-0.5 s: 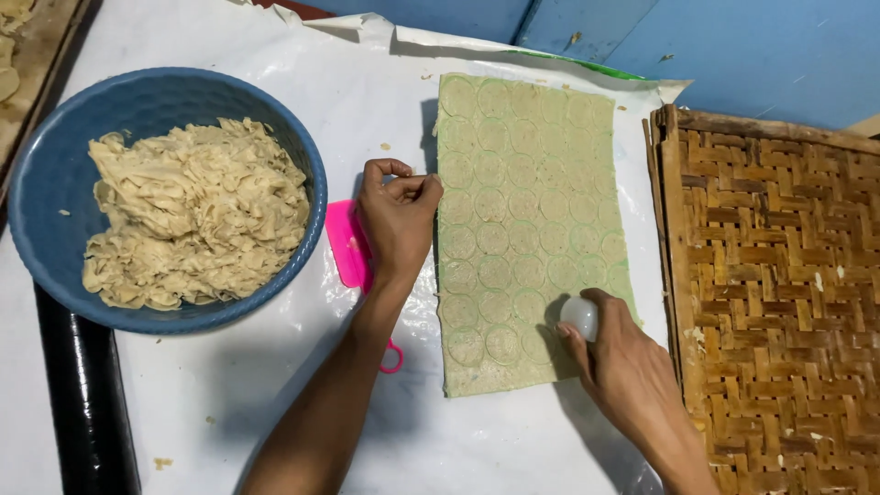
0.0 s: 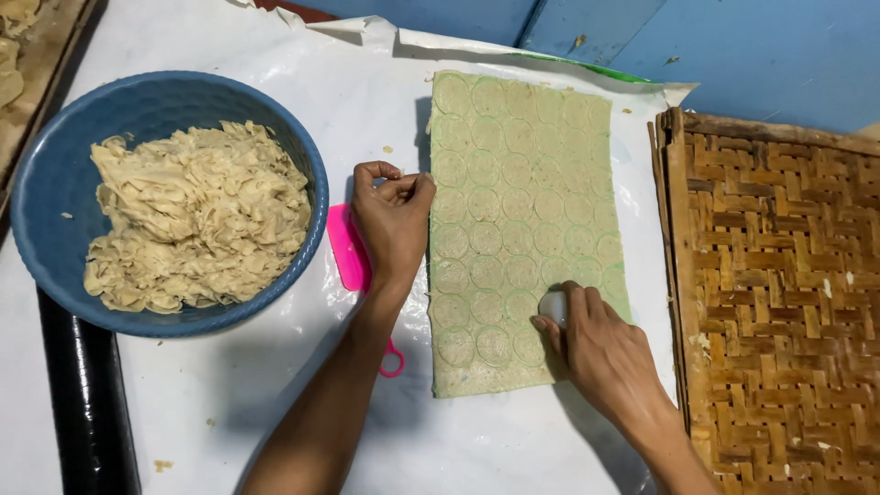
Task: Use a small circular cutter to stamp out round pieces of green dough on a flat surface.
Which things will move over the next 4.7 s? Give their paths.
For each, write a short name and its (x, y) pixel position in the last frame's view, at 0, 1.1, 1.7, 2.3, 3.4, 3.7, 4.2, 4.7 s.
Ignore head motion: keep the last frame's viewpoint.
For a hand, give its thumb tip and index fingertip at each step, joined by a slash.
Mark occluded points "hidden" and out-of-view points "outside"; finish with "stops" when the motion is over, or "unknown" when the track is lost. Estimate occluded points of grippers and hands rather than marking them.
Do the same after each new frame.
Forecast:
small translucent white circular cutter: (554, 308) (562, 347) (565, 350) (590, 306) (601, 341) (606, 345) (634, 320) (626, 321)
right hand: (541, 313)/(570, 292) (550, 354)/(580, 328) (557, 353)/(578, 334) (576, 309)/(606, 302) (583, 348)/(612, 335) (600, 346)/(618, 333) (616, 330)/(633, 303) (619, 329)/(630, 314)

